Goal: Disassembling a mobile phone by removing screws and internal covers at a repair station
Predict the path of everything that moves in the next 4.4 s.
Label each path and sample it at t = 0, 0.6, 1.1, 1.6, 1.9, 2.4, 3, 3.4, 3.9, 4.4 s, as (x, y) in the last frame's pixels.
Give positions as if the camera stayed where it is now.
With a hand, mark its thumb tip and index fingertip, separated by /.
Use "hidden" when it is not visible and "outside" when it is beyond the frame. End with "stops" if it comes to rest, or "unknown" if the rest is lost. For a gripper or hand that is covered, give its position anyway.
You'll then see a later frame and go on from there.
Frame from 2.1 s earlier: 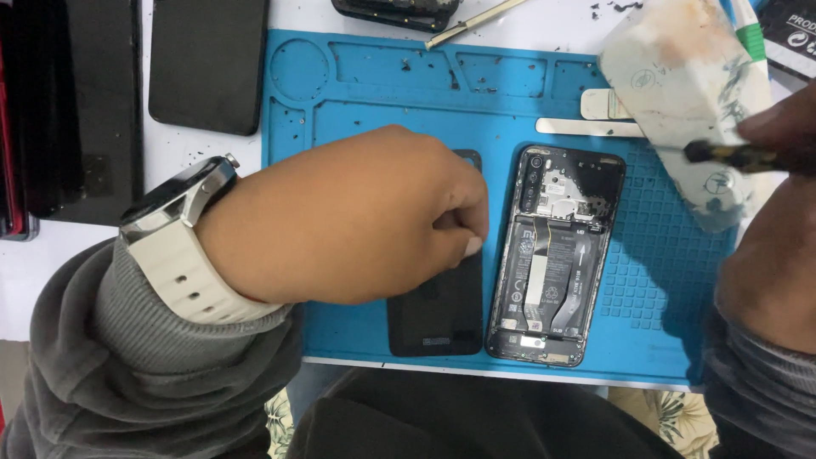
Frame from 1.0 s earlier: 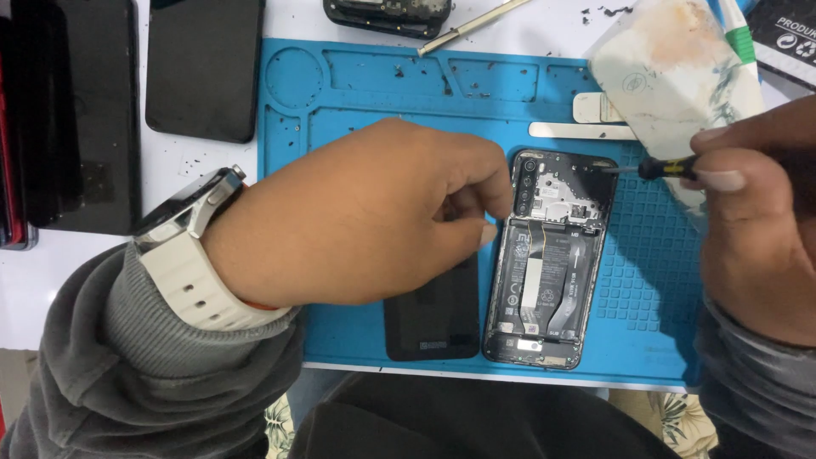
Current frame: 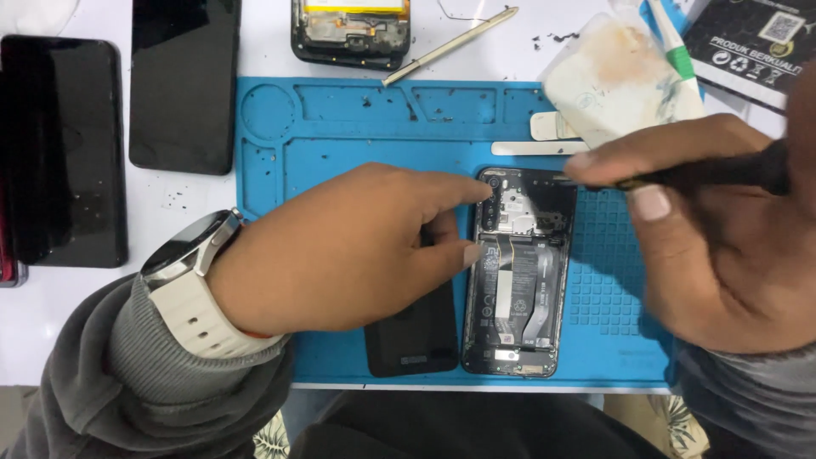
black and yellow precision screwdriver: (669, 177) (659, 184) (653, 189) (650, 188) (646, 190) (656, 188) (663, 180) (659, 190) (668, 175) (581, 179)
left hand: (476, 250)/(493, 194) (477, 246)/(496, 184) (482, 243)/(490, 172) (481, 242)/(482, 184) (480, 241)/(487, 178) (483, 239)/(488, 177) (482, 230)/(487, 172) (482, 227)/(487, 172) (482, 227)/(487, 178) (481, 227)/(485, 179)
right hand: (648, 198)/(721, 98) (610, 189)/(682, 147) (618, 198)/(756, 142) (641, 194)/(672, 150) (629, 196)/(668, 157) (637, 211)/(636, 142) (643, 191)/(634, 149) (630, 204)/(640, 136) (656, 187)/(658, 150) (580, 191)/(590, 170)

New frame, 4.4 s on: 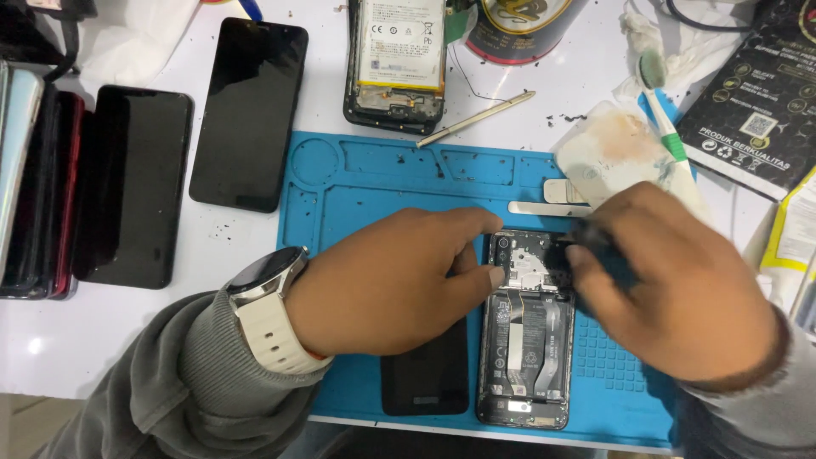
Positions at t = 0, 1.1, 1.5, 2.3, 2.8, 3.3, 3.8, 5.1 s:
black and yellow precision screwdriver: (587, 240) (543, 238) (548, 239) (596, 257) (686, 238) (645, 250) (641, 244) (624, 255)
left hand: (498, 276)/(501, 233) (497, 277)/(497, 236) (495, 273)/(498, 229) (477, 281)/(464, 299) (408, 292)/(407, 308) (456, 252)/(445, 273) (480, 264)/(499, 251) (477, 254)/(461, 275)
right hand: (585, 250)/(595, 233) (559, 257)/(579, 239) (565, 261)/(581, 244) (540, 262)/(576, 242) (792, 247)/(713, 188) (627, 226)/(612, 234) (618, 234)/(727, 176) (630, 268)/(676, 178)

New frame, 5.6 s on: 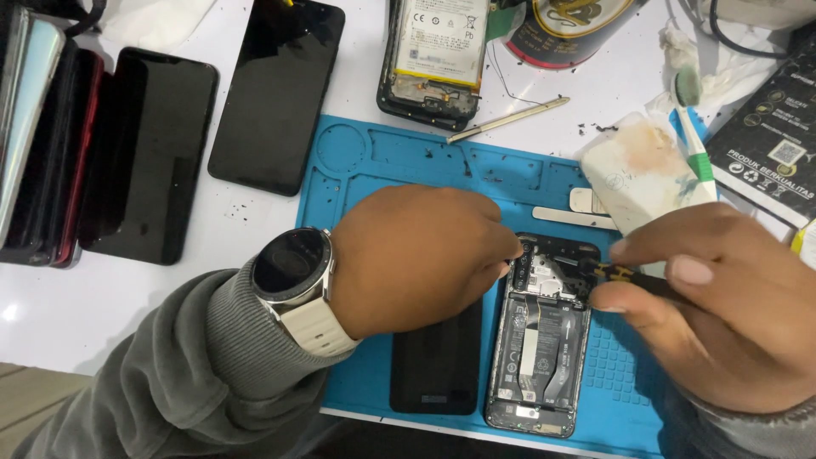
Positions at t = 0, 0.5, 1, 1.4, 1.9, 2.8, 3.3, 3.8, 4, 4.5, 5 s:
black and yellow precision screwdriver: (644, 279) (641, 278) (649, 278) (652, 277) (649, 275) (662, 257) (591, 252) (553, 250) (537, 242) (489, 310) (494, 329)
left hand: (496, 260)/(476, 276) (498, 259)/(474, 279) (493, 252)/(466, 279) (492, 250)/(464, 278) (502, 255)/(472, 276) (495, 251)/(464, 274) (503, 253)/(472, 275) (497, 252)/(462, 279) (496, 255)/(456, 279) (494, 165)/(487, 193) (477, 146)/(481, 173)
right hand: (604, 299)/(683, 253) (604, 291)/(694, 240) (617, 300)/(765, 253) (628, 291)/(770, 243) (626, 299)/(756, 229) (658, 260)/(669, 227) (594, 267)/(606, 239) (557, 269)/(579, 255) (550, 261)/(580, 257) (523, 313)/(518, 309) (502, 330)/(477, 306)

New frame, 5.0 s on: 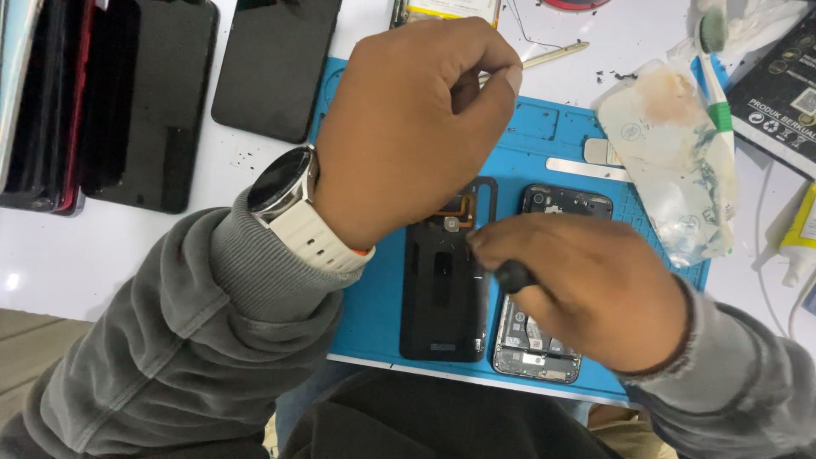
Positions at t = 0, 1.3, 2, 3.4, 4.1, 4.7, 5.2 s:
black and yellow precision screwdriver: (507, 272) (710, 180) (674, 189) (671, 192) (686, 198) (696, 176) (686, 199)
left hand: (500, 75)/(502, 105) (532, 74)/(541, 94) (548, 90)/(554, 107) (552, 113)/(559, 113) (547, 108)/(553, 119) stops
right hand: (517, 271)/(490, 250) (683, 176)/(801, 106) (651, 214)/(689, 135) (647, 216)/(694, 132) (642, 227)/(793, 144) (657, 221)/outside (644, 224)/(806, 150)

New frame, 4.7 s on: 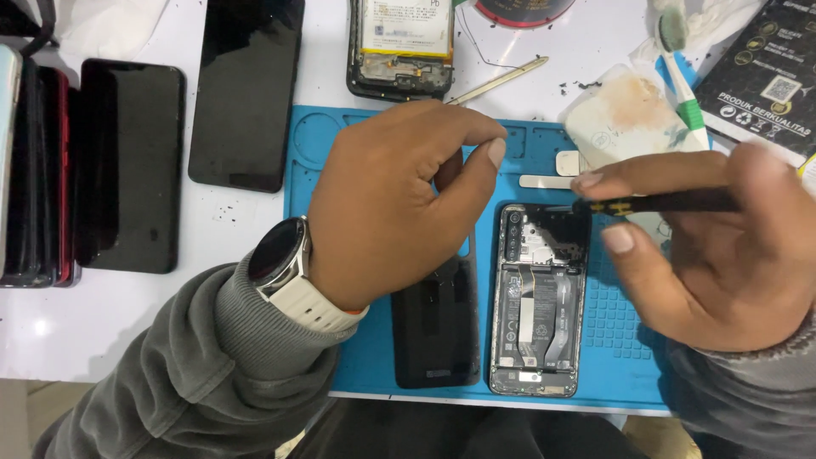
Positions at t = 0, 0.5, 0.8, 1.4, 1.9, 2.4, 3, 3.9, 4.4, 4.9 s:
black and yellow precision screwdriver: (644, 204) (638, 226) (664, 194) (691, 192) (686, 201) (679, 201) (731, 186) (692, 199) (675, 192) (684, 175)
left hand: (492, 148)/(499, 153) (489, 147)/(500, 155) (485, 149)/(494, 154) (503, 170)/(506, 180) (533, 230)/(542, 199) (529, 211)/(503, 229) (449, 225)/(418, 243) (523, 236)/(515, 256) (493, 223)/(494, 234) (455, 156)/(453, 169)
right hand: (622, 241)/(739, 163) (611, 243)/(727, 189) (646, 202)/(616, 208) (694, 180)/(692, 162) (704, 190)/(707, 171) (694, 188)/(695, 172) (810, 220)/(783, 183) (712, 198)/(737, 160) (690, 195)/(718, 170) (733, 173)/(732, 154)

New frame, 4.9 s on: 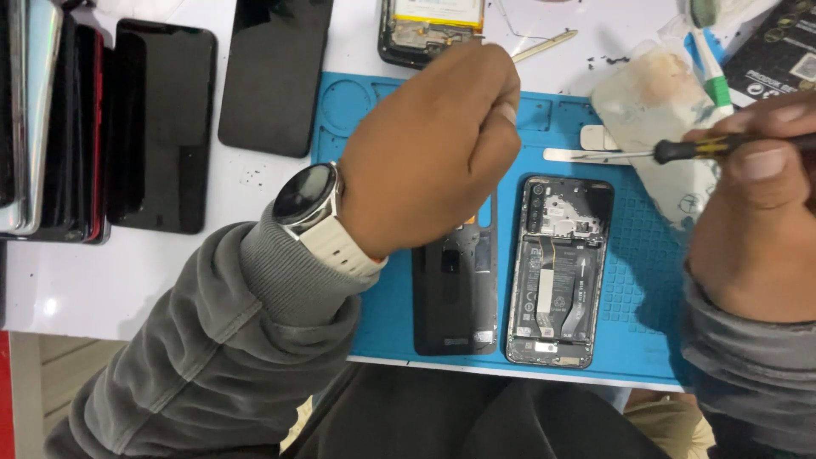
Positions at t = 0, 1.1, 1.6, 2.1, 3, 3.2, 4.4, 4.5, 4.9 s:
black and yellow precision screwdriver: (714, 147) (724, 135) (719, 136) (711, 146) (632, 160) (632, 165) (579, 214) stops
left hand: (493, 115)/(491, 128) (478, 103)/(468, 123) (473, 79)/(501, 82) (449, 56)/(474, 43) outside/(544, 3) outside/(540, 17) outside/(549, 28) outside/(552, 28) outside/(550, 22)
right hand: (766, 142)/(765, 126) (770, 135)/(794, 111) (761, 135)/(779, 113) (733, 124)/(748, 111) (602, 171)/(701, 62) (605, 156)/(611, 150) (576, 269)/(576, 211) (586, 272)/(566, 208) (584, 264)/(587, 214)

